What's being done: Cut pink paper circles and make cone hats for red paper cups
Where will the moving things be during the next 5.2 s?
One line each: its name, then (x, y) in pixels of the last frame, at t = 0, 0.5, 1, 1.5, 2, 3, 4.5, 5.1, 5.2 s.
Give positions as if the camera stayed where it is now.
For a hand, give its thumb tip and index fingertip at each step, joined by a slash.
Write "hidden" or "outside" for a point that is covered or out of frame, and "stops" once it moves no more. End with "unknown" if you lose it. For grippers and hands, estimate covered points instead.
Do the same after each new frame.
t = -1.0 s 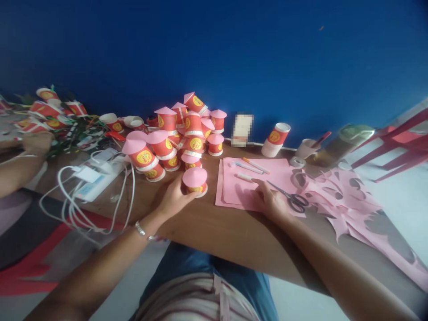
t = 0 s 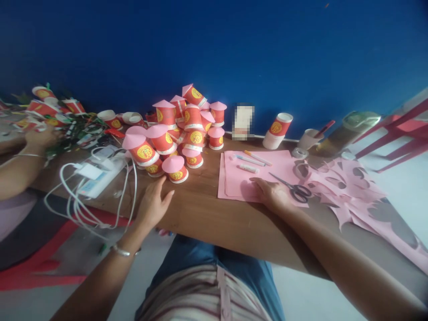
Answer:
white glue stick: (247, 168) (247, 168) (247, 168) (247, 168) (247, 168) (257, 161) (247, 165) (248, 169) (250, 169)
left hand: (173, 190)/(168, 177) (200, 198)/(206, 189) (243, 193)/(245, 170) (237, 186)/(239, 179) (232, 172)/(231, 175) (229, 160)/(237, 155) (243, 163)/(240, 164) (246, 168)/(244, 166) (247, 169)/(244, 166)
right hand: (256, 184)/(252, 182) (253, 182)/(250, 173) (253, 181)/(251, 165) (251, 181)/(250, 167) (252, 180)/(250, 169) (255, 166)/(255, 166) (253, 174)/(248, 171) (253, 174)/(250, 169) (253, 173)/(251, 168)

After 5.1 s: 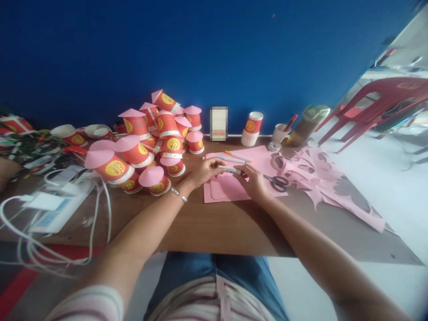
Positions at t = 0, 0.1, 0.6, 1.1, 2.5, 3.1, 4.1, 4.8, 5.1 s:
white glue stick: (229, 169) (231, 169) (234, 168) hidden hidden (249, 165) stops
white pen with orange cap: (237, 156) (237, 156) (237, 156) (232, 155) hidden (252, 160) stops
blue and white pen: (232, 160) (232, 160) (232, 160) (226, 158) (245, 157) (243, 160) stops
black-handled scissors: (276, 182) (276, 182) (276, 182) (276, 182) hidden (270, 177) (282, 189) stops
left hand: (228, 169)/(225, 167) (228, 170)/(226, 167) (218, 165)/(218, 160) (218, 171)/(219, 167) (230, 195)/(230, 182) (219, 190)/(221, 194) (216, 186)/(216, 188) (217, 197)/(219, 184) (218, 194)/(224, 181)
right hand: (235, 173)/(232, 169) (235, 173)/(233, 168) (240, 170)/(238, 168) (229, 161)/(230, 151) (252, 163)/(250, 160) (270, 177)/(265, 171) (241, 188)/(238, 189) (247, 185)/(243, 185) (241, 195)/(236, 193)

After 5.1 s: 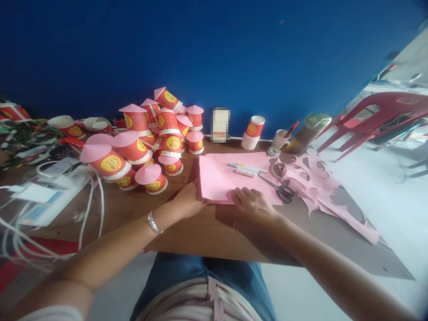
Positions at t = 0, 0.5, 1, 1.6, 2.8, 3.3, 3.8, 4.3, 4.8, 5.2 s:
blue and white pen: (239, 167) (239, 167) (239, 167) (231, 177) hidden hidden hidden hidden hidden hidden
pink paper sheet: (236, 177) (232, 187) (238, 194) (239, 194) (223, 179) (225, 173) (223, 182) (232, 181) stops
left hand: (215, 196)/(222, 183) (213, 197)/(218, 189) (208, 195)/(211, 190) (219, 195)/(215, 169) (204, 166)/(206, 163) (212, 201)/(215, 201) (202, 203)/(208, 204) (220, 200)/(224, 193) (227, 197)/(225, 175) (227, 199)/(226, 177)
right hand: (238, 199)/(233, 196) (233, 212)/(227, 208) (225, 222)/(232, 218) (240, 185)/(233, 176) (231, 208)/(228, 181) (240, 193)/(233, 190) (234, 210)/(229, 198) (230, 212)/(224, 197) (248, 194)/(240, 185) (273, 182)/(266, 180)

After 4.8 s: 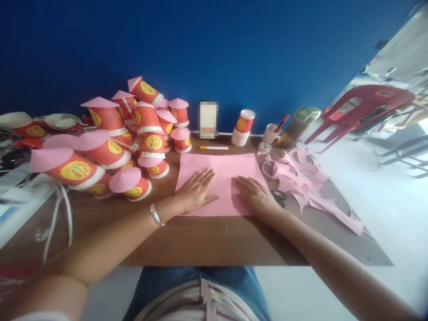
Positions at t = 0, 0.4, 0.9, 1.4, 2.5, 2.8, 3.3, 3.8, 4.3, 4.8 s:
pink paper sheet: (221, 184) (222, 184) (216, 186) (220, 193) (223, 195) (222, 194) (226, 194) (224, 193) (222, 194) (225, 190)
thin tape ring: (270, 169) (270, 169) (270, 169) hidden hidden (269, 170) (248, 160) (239, 167) (225, 178) (218, 181)
left hand: (218, 199)/(215, 174) (218, 200)/(216, 177) (202, 173)/(203, 158) (200, 171)/(208, 168) (205, 166)/(215, 167) (202, 169)/(212, 161) (202, 228)/(214, 206) (196, 220)/(195, 216) (165, 207)/(174, 205) (187, 211)/(185, 218)
right hand: (239, 193)/(231, 185) (265, 179)/(258, 177) (237, 173)/(231, 163) (243, 167)/(239, 160) (243, 157)/(239, 153) (267, 170)/(269, 171) (250, 168)/(251, 172) (243, 174)/(245, 179) (233, 186)/(233, 191) (228, 192)/(227, 197)

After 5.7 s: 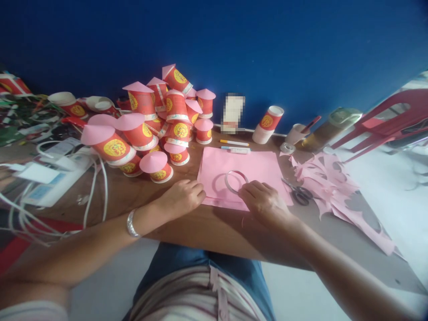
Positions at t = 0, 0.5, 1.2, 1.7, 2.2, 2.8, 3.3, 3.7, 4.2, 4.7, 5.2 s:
thin tape ring: (236, 182) (216, 181) stops
left hand: (198, 192)/(199, 199) (202, 198)/(198, 195) (197, 179)/(206, 177) (211, 187)/(218, 169) (213, 195)/(218, 173) (213, 196)/(218, 173) (213, 197)/(218, 172) (211, 171)/(215, 157) (214, 186)/(219, 162) (213, 194)/(220, 172) (212, 192)/(219, 171)
right hand: (246, 199)/(243, 200) (225, 191)/(224, 197) (223, 194)/(224, 199) (245, 178)/(240, 182) (247, 180)/(240, 176) (247, 184)/(239, 174) (247, 182)/(239, 174) (246, 181)/(244, 182) (248, 176)/(241, 169) (248, 177)/(240, 170) (246, 172)/(240, 166)

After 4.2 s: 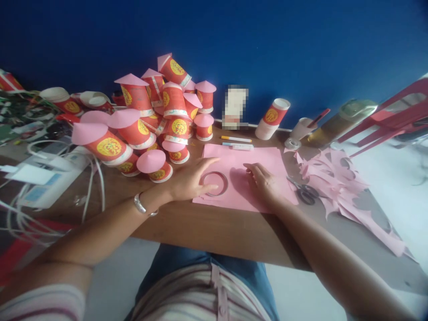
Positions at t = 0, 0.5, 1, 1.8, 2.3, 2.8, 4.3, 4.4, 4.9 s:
white pen with orange cap: (236, 138) (236, 138) (236, 138) (236, 138) hidden hidden (255, 158) (263, 151) (254, 154)
left hand: (216, 186)/(221, 160) (214, 193)/(221, 171) (214, 191)/(221, 169) (213, 176)/(197, 185) (206, 172)/(206, 178) (211, 175)/(210, 179) (219, 144)/(216, 146) (222, 145)/(220, 145) (218, 164)/(222, 149)
right hand: (251, 174)/(243, 167) (251, 175)/(243, 167) (249, 170)/(242, 164) (250, 135)/(247, 137) unknown

